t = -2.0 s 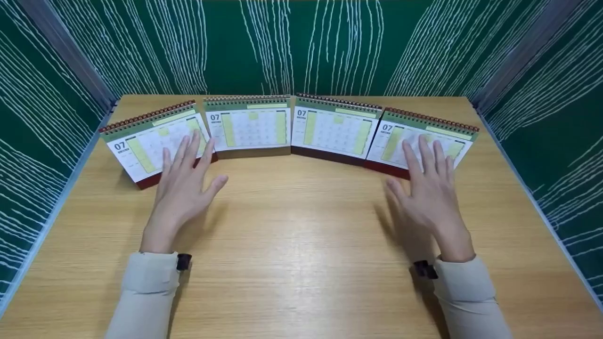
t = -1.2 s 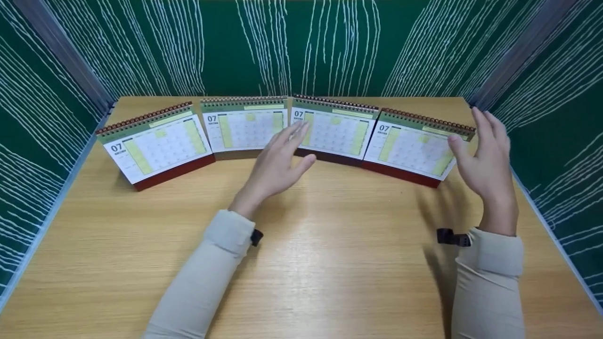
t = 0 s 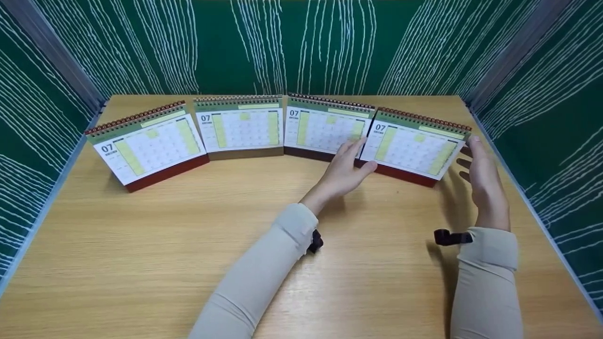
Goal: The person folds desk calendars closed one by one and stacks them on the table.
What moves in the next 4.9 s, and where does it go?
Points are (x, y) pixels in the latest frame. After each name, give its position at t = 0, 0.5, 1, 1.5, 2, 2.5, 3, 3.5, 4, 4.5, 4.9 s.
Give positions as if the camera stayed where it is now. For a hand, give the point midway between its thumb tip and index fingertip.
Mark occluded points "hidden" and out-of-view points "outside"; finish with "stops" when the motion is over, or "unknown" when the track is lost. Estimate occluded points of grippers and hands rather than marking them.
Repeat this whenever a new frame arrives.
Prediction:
right hand: (480, 133) (473, 133) (475, 130) (480, 116) (488, 110) (487, 118) (490, 118) (498, 122) (488, 126) (485, 131) (478, 135)

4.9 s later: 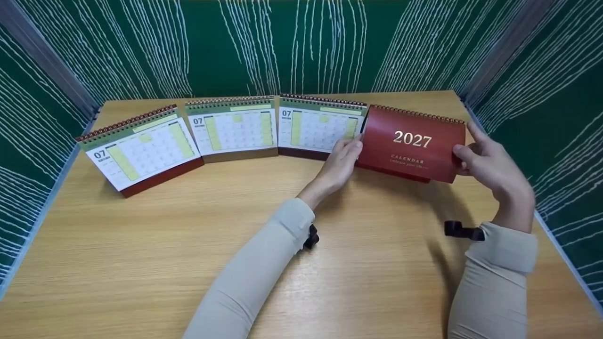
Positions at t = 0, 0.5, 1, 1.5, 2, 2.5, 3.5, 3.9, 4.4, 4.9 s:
red spiral desk calendar: (411, 145) (409, 144) (407, 145) (407, 145) (409, 146) (411, 148) (409, 155) (371, 158) (321, 165) (303, 175)
left hand: (372, 136) (373, 136) (374, 138) (377, 141) (379, 141) (382, 142) (370, 140) (334, 139) (288, 143) (272, 149)
right hand: (472, 129) (468, 133) (463, 134) (462, 133) (458, 127) (461, 128) (465, 124) (428, 123) (375, 131) (354, 142)

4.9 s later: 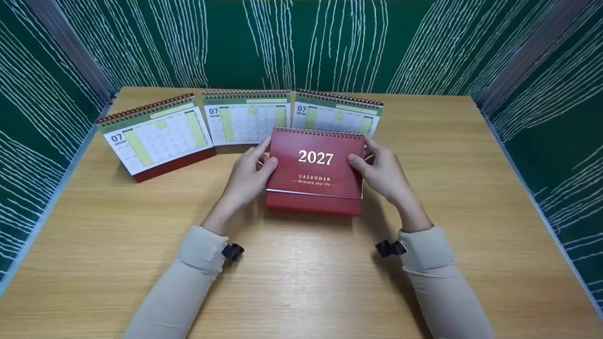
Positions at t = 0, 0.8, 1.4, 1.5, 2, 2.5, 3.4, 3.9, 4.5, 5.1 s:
red spiral desk calendar: (315, 171) (309, 181) (308, 183) (308, 184) (308, 187) (307, 189) (306, 197) stops
left hand: (286, 144) (282, 151) (282, 154) (282, 155) (283, 160) (287, 166) (283, 174) (283, 177) (280, 169) (279, 148)
right hand: (368, 142) (359, 148) (357, 151) (356, 151) (356, 156) (353, 162) (348, 172) (348, 175) (351, 165) (352, 147)

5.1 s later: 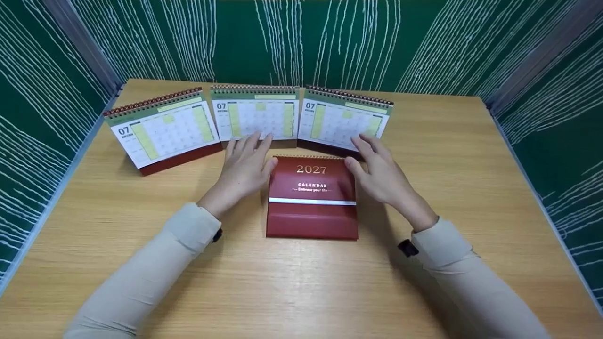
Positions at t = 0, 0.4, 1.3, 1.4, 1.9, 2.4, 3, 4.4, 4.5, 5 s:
left hand: (287, 145) (298, 153) (306, 173) (306, 175) unknown
right hand: (360, 147) (346, 154) (334, 174) (333, 176) (330, 179) (330, 180) (330, 180) (365, 163) (368, 164) (373, 171)

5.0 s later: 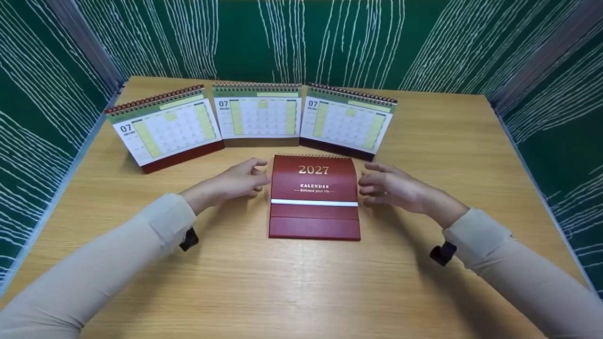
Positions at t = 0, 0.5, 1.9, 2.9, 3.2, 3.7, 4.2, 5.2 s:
red spiral desk calendar: (315, 196) (315, 196) (315, 195) (313, 192) (313, 190) (320, 188) (343, 190) (413, 200)
left hand: (281, 168) (282, 175) (289, 181) (293, 177) (291, 176) (295, 167) (317, 171) (383, 180)
right hand: (375, 170) (372, 176) (366, 179) (362, 173) (361, 173) (370, 169) (392, 172) (459, 181)

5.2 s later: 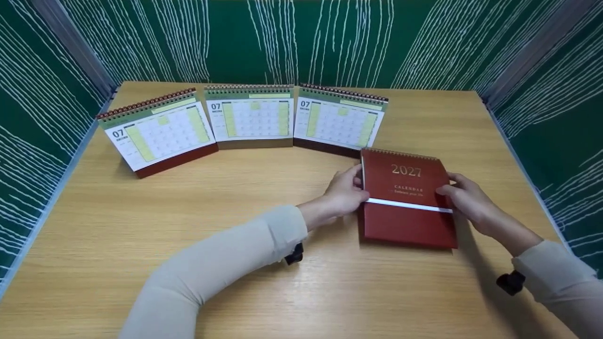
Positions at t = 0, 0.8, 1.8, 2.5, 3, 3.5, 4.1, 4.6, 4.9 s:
red spiral desk calendar: (407, 197) (428, 185) (422, 181) stops
left hand: (377, 177) (403, 173) (402, 167) (395, 164) (368, 151) (327, 124) (313, 117) stops
right hand: (452, 177) (473, 166) unknown

